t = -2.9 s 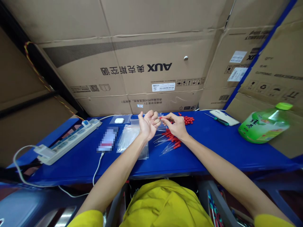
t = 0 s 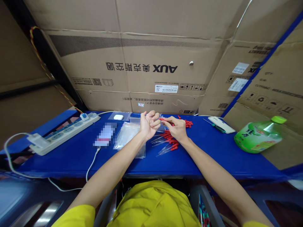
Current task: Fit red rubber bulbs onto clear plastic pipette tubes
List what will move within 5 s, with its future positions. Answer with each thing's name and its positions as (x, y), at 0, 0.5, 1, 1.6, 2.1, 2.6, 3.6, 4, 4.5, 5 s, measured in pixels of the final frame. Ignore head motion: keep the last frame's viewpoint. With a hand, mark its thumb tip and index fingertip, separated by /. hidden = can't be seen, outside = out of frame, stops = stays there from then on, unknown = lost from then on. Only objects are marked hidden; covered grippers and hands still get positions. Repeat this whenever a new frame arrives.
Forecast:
red rubber bulb: (162, 119) (167, 115) (168, 122) (168, 131) (166, 129) (166, 128) (164, 120) (160, 121) (158, 118) (166, 122)
clear plastic pipette tube: (156, 119) (160, 117) (160, 121) (159, 133) (158, 128) (158, 126) (156, 117) (153, 117) (151, 114) (158, 120)
left hand: (149, 111)/(150, 117) (153, 111)/(156, 115) (159, 117)/(159, 116) (160, 132)/(162, 132) (159, 126)/(159, 127) (161, 123)/(159, 127) (149, 105)/(151, 115) (147, 106)/(147, 116) (143, 105)/(143, 116) (156, 112)/(155, 118)
right hand: (162, 122)/(162, 122) (168, 115)/(168, 116) (166, 121)/(167, 122) (169, 132)/(171, 133) (169, 132)/(171, 133) (173, 121)/(174, 124) (192, 125)/(189, 122) (191, 125)/(188, 122) (193, 121)/(191, 118) (192, 123)/(189, 122)

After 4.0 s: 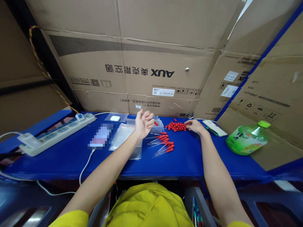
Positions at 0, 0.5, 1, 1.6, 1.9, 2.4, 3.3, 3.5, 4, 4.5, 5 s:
red rubber bulb: (156, 124) (155, 120) (162, 124) (163, 131) (164, 133) hidden hidden hidden hidden hidden hidden
clear plastic pipette tube: (150, 119) (148, 117) (155, 122) (156, 131) (156, 134) hidden hidden hidden hidden hidden hidden
left hand: (144, 108)/(144, 118) (141, 107)/(140, 118) (153, 114)/(152, 121) (164, 129)/(164, 131) (159, 132)/(159, 133) (155, 133)/(155, 133) (159, 118)/(161, 122) (162, 119)/(164, 122) (162, 120)/(163, 122) (162, 121)/(163, 124) (161, 121)/(163, 121)
right hand: (187, 128)/(184, 125) (188, 124)/(186, 121) (187, 126)/(185, 125) (187, 126)/(184, 125) (186, 126)/(184, 125) (187, 126)/(184, 126) (166, 117)/(166, 117) (165, 119)/(165, 117) (164, 119)/(164, 118) stops

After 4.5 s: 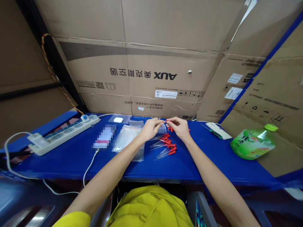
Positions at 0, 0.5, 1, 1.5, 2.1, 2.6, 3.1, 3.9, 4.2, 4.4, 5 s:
red rubber bulb: (168, 122) (168, 121) (167, 121) (167, 121) (167, 119) (162, 123) (161, 125) (161, 125) (161, 125) (162, 125) (168, 128)
clear plastic pipette tube: (161, 122) (160, 122) (160, 122) (159, 122) (159, 118) (155, 122) (154, 123) (154, 123) (155, 124) (155, 124) (160, 129)
left hand: (164, 123)/(166, 126) (164, 123)/(166, 123) (164, 122)/(166, 123) (163, 121)/(165, 122) (148, 108)/(154, 115) (145, 111)/(146, 119) (146, 111)/(146, 120) (148, 110)/(149, 121) (148, 111)/(149, 121) (149, 111)/(150, 121) (156, 122)/(158, 121)
right hand: (167, 122)/(167, 122) (167, 122)/(167, 121) (167, 123)/(166, 122) (165, 124)/(165, 122) (167, 120)/(168, 119) (161, 126)/(161, 123) (160, 127)/(160, 126) (161, 127)/(160, 127) (161, 127)/(160, 126) (162, 126)/(161, 126) (167, 127)/(167, 127)

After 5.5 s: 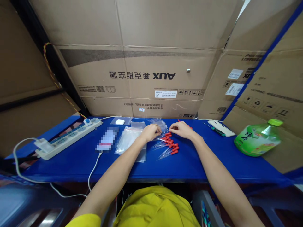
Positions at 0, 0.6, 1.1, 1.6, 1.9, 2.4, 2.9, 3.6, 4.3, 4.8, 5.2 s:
red rubber bulb: hidden hidden hidden hidden (175, 115) (167, 121) (164, 120) stops
clear plastic pipette tube: hidden hidden hidden (164, 125) (163, 120) (158, 119) (157, 120) stops
left hand: (159, 133)/(161, 134) (160, 131)/(159, 131) (156, 127)/(162, 124) (162, 126)/(165, 125) (163, 121)/(161, 121) (151, 111)/(151, 116) (146, 110)/(146, 120) (148, 113)/(147, 121) (149, 115)/(147, 122) (147, 115)/(145, 122) (145, 113)/(148, 118)
right hand: (170, 131)/(169, 132) (192, 119)/(191, 119) (179, 118)/(177, 123) (180, 117)/(179, 122) (176, 116)/(176, 117) (164, 122)/(163, 121) (163, 122)/(163, 120) (163, 120)/(164, 121) (163, 121)/(165, 121) (160, 125)/(161, 123) (160, 125)/(161, 122)

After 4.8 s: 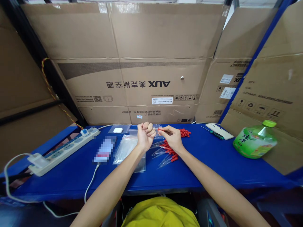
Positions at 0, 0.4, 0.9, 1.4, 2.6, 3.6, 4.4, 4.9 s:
red rubber bulb: (160, 129) (161, 129) (160, 129) (160, 130) (160, 129) (161, 132) (168, 131) (169, 127)
clear plastic pipette tube: (153, 129) (154, 128) (153, 128) (153, 131) (154, 130) (154, 132) (160, 133) (161, 129)
left hand: (145, 122)/(144, 130) (143, 120)/(146, 126) (143, 122)/(143, 129) (143, 124)/(142, 131) (144, 122)/(147, 129) (148, 124)/(147, 133) (153, 128)/(154, 130) (161, 130)/(160, 135)
right hand: (158, 132)/(160, 131) (158, 132)/(159, 129) (159, 132)/(159, 129) (158, 133)/(159, 132) (160, 131)/(159, 130) (160, 134)/(160, 133) (168, 132)/(167, 131) (168, 129)/(168, 126)

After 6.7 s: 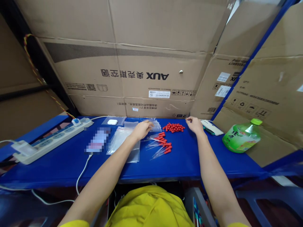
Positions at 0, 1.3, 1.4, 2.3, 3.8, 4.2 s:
left hand: (151, 128)/(154, 128) (141, 110)/(146, 110) (141, 110)/(147, 110) (141, 109)/(145, 120) (140, 110)/(146, 122) (138, 111)/(141, 123)
right hand: (187, 121)/(186, 120) (160, 127)/(160, 124) (158, 127)/(159, 125) (160, 126)/(159, 124) (156, 125)/(155, 128) (154, 127)/(154, 130)

